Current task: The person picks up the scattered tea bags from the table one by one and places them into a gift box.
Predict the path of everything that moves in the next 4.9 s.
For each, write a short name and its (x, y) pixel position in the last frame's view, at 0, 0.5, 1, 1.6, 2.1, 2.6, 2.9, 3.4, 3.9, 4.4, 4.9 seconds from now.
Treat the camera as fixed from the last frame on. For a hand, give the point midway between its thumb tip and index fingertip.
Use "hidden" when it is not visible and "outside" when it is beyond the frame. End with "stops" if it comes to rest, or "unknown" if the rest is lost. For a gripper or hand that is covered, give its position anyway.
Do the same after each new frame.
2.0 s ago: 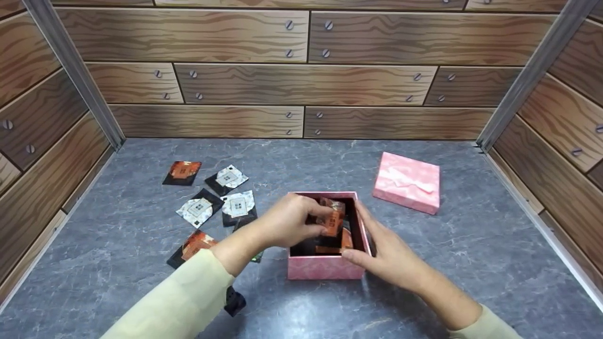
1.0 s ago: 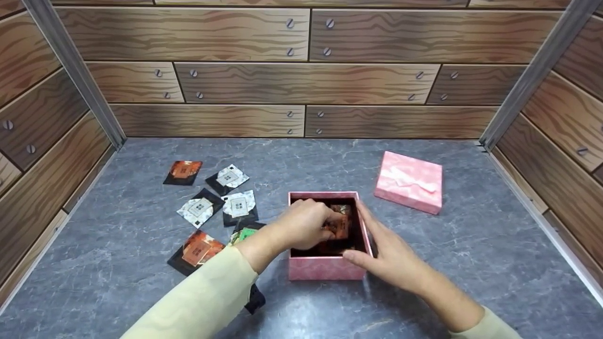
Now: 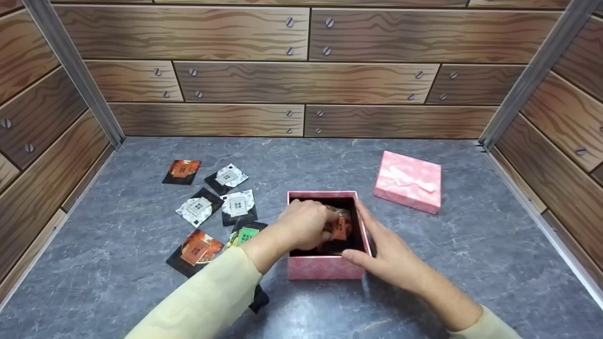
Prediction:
left hand: (338, 235) (339, 213) (292, 185) (227, 191) (196, 196) (203, 229) (208, 241) (213, 248) (211, 249) (206, 242) (203, 229)

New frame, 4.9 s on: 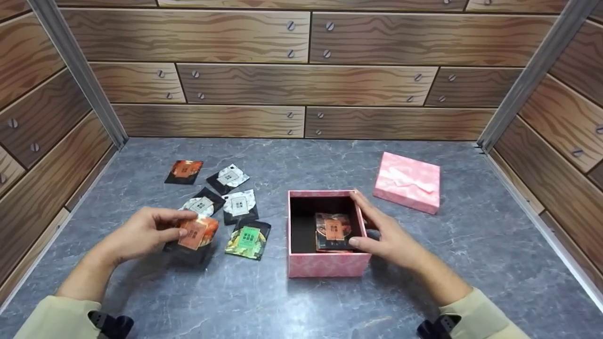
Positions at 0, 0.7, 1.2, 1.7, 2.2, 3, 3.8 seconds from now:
orange and black tea bag: (193, 238) (215, 202) (262, 191) (298, 200) (317, 211) (333, 219) (335, 225)
left hand: (205, 227) (226, 197) (268, 187) (305, 197) (326, 205) (342, 220) (336, 232)

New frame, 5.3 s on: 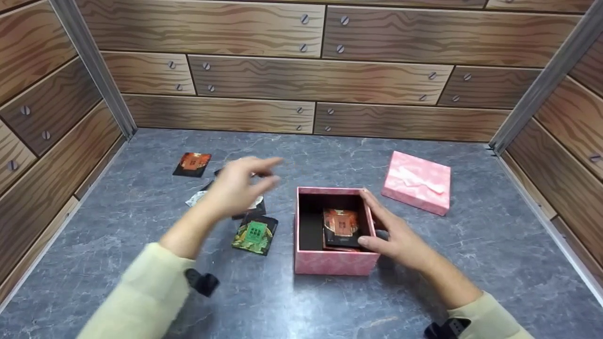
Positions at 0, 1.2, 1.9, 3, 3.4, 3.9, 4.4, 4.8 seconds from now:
white and black tea bag: (197, 199) (197, 199) (215, 200) (206, 201) (202, 202) (196, 191) (231, 173) (277, 175)
left hand: (291, 174) (220, 186) (221, 191) (218, 199) (211, 197) (206, 183) (234, 168) (273, 174)

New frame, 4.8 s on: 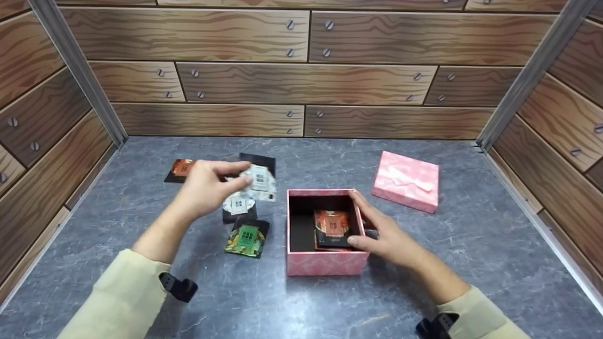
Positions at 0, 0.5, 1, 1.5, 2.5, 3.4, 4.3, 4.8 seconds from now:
white and black tea bag: (257, 177) (302, 194) (323, 213) (330, 218) (335, 224) stops
left hand: (263, 177) (305, 195) (329, 212) (338, 218) (332, 232) (331, 237) (334, 226) (307, 186)

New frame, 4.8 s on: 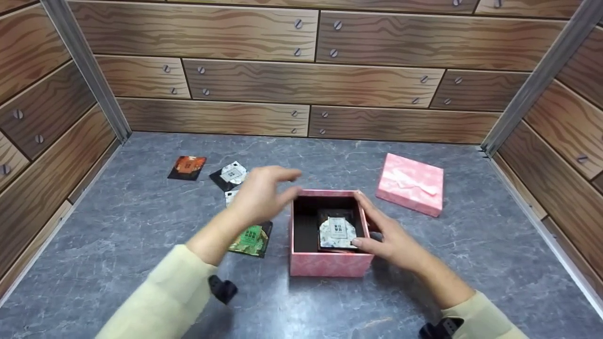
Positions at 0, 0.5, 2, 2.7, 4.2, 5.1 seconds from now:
green and black tea bag: (252, 239) (252, 239) (253, 236) (253, 236) (239, 236) (269, 187)
left hand: (312, 186) (263, 191) (260, 230) (262, 232) (253, 226) (276, 190)

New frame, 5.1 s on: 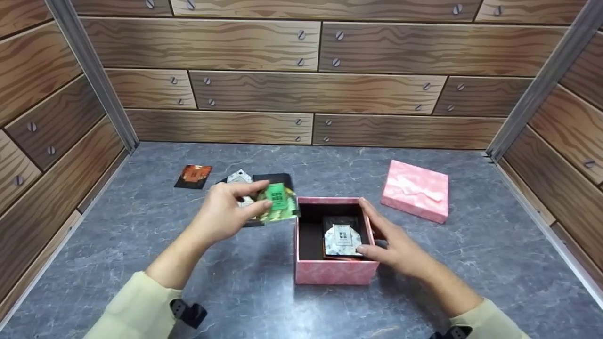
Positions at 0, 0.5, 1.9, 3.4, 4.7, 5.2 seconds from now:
green and black tea bag: (275, 198) (314, 209) (344, 233) stops
left hand: (281, 198) (319, 209) (344, 238) (343, 238) (238, 180) (246, 196)

